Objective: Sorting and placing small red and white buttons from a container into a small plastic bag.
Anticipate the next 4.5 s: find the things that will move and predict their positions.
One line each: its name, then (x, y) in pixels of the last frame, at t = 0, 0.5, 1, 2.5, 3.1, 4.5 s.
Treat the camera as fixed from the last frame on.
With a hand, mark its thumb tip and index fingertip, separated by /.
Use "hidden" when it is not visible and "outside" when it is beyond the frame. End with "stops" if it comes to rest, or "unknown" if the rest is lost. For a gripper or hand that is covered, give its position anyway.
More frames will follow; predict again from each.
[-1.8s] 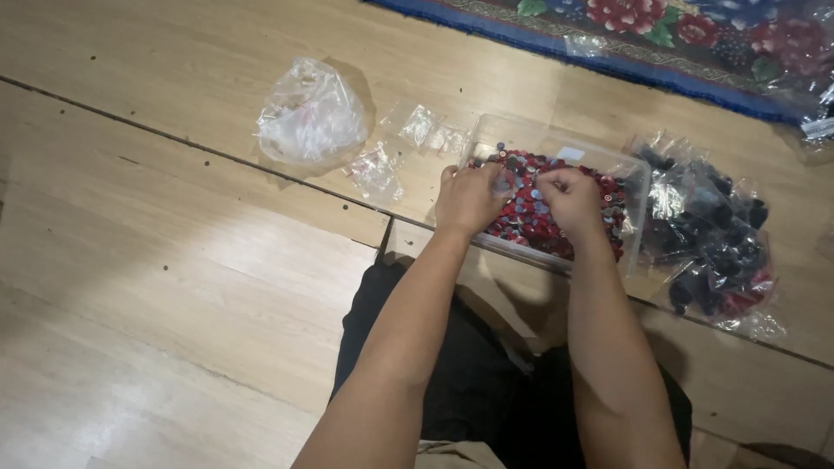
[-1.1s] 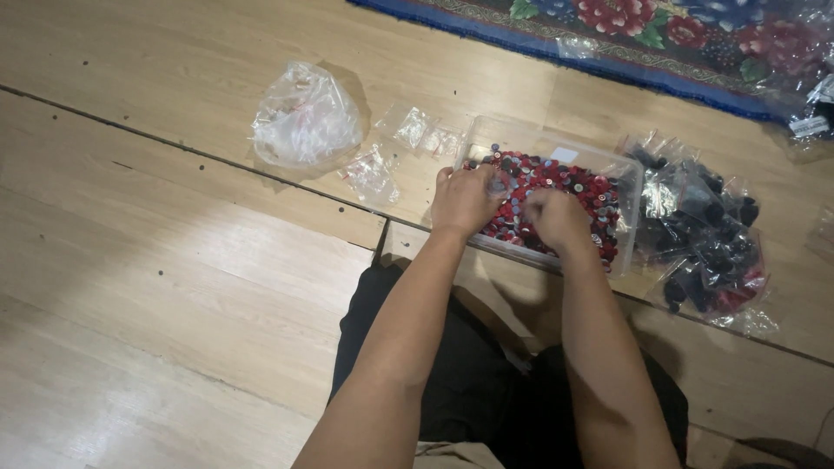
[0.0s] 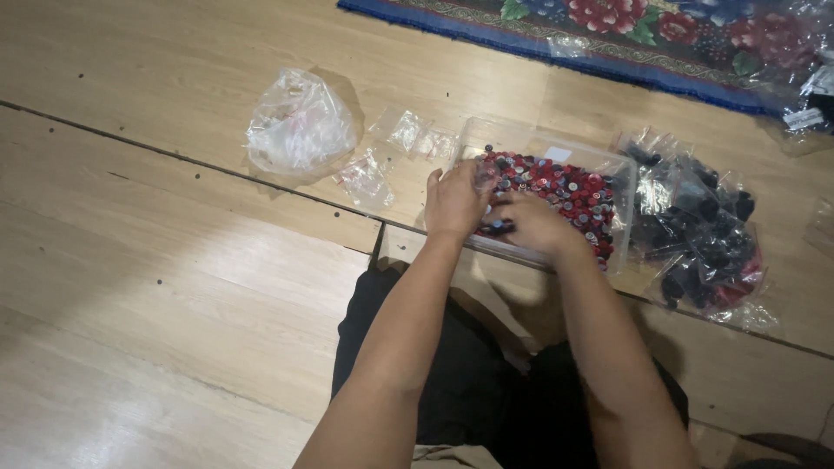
right hand: (499, 240)/(489, 222) (542, 206)/(536, 198) (536, 198)/(532, 196) (515, 167)/(506, 160) (502, 200)/(497, 190) (535, 204)/(534, 202)

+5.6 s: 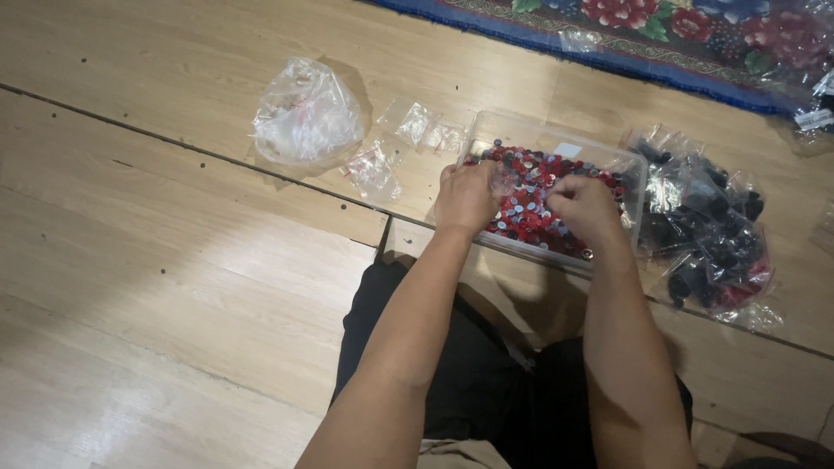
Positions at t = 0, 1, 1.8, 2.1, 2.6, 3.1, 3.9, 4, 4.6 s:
small clear zip bag with buttons: (500, 181) (502, 180) (489, 169) (490, 168) (496, 177) stops
left hand: (495, 195)/(495, 178) (496, 193)/(493, 180) (495, 173)/(480, 163) (492, 179)/(478, 164) (493, 184)/(484, 175) (494, 191)/(485, 176) stops
right hand: (553, 202)/(549, 197) (528, 227)/(529, 220) (488, 233)/(487, 207) (560, 227)/(551, 197) (524, 198)/(520, 192) (524, 198)/(522, 192) (521, 187)/(509, 186) (524, 188)/(511, 183) (527, 193)/(519, 181)

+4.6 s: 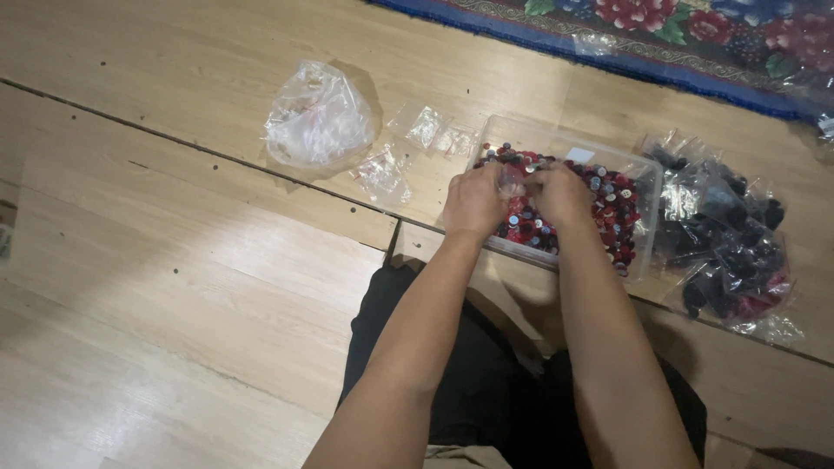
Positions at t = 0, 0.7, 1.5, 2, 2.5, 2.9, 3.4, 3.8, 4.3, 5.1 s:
right hand: (537, 196)/(529, 184) (532, 198)/(518, 195) (520, 197)/(512, 183) (525, 190)/(521, 184) (516, 179)/(513, 174) (540, 205)/(533, 205) (546, 195)/(540, 197) (544, 188)/(544, 188) (539, 184)/(539, 179) (527, 219)/(523, 212)

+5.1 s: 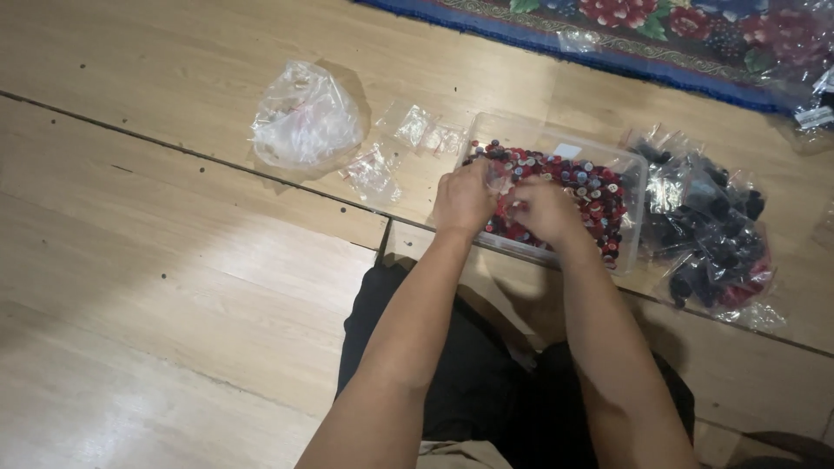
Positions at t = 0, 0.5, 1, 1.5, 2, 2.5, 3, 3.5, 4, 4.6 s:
right hand: (516, 215)/(512, 208) (510, 219)/(504, 212) (516, 180)/(513, 174) (521, 215)/(521, 208) (527, 185)/(529, 184) (507, 221)/(500, 217) (518, 182)/(519, 171) (520, 227)/(516, 220) (528, 180)/(526, 172) (526, 233)/(508, 233)

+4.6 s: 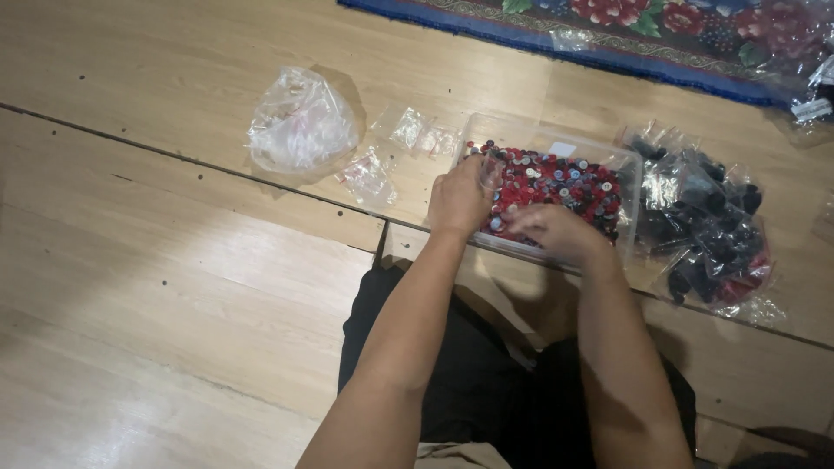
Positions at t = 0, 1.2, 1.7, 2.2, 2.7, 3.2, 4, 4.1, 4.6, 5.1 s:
small clear zip bag with buttons: (490, 173) (494, 181) (496, 185) (497, 184) (497, 184) (496, 187) (498, 186) (498, 186) (491, 178) (547, 225)
left hand: (493, 183)/(485, 168) (491, 195)/(486, 177) (493, 196)/(489, 181) (495, 196)/(488, 182) (498, 193)/(489, 183) (498, 196)/(489, 183) (496, 202)/(491, 183) (499, 198)/(491, 184) (491, 190)/(492, 168) (538, 230)/(535, 230)
right hand: (525, 232)/(507, 233) (525, 189)/(527, 181) (514, 180)/(505, 172) (547, 229)/(541, 223) (519, 182)/(515, 177) (543, 224)/(546, 215) (517, 179)/(505, 171) (523, 176)/(511, 169) (621, 338)/(621, 318) (612, 259)/(608, 245)

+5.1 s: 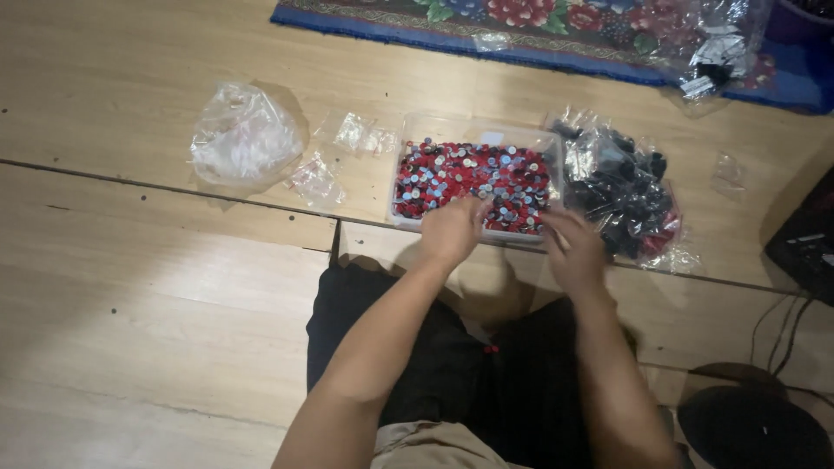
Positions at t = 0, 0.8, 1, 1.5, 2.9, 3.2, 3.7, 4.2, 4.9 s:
small clear zip bag with buttons: (485, 206) (503, 212) (503, 212) (503, 214) (352, 119) stops
small clear zip bag with red strip: (317, 182) (317, 182) (317, 182) (317, 182) (477, 182) (488, 193) (485, 197) (486, 190) (488, 188)
left hand: (479, 213)/(478, 214) (493, 213)/(496, 208) (494, 212)/(498, 206) (497, 218)/(497, 211) (460, 170)/(465, 180) (478, 215)/(489, 165) (479, 220)/(488, 182) (479, 197)/(474, 200) (475, 195)/(467, 210)
right hand: (545, 231)/(539, 219) (507, 212)/(505, 207) (508, 213)/(504, 207) (507, 215)/(500, 215) (494, 190)/(499, 165) (493, 202)/(500, 179) (484, 206)/(481, 203) (483, 198)/(484, 203) (478, 213)/(480, 206)

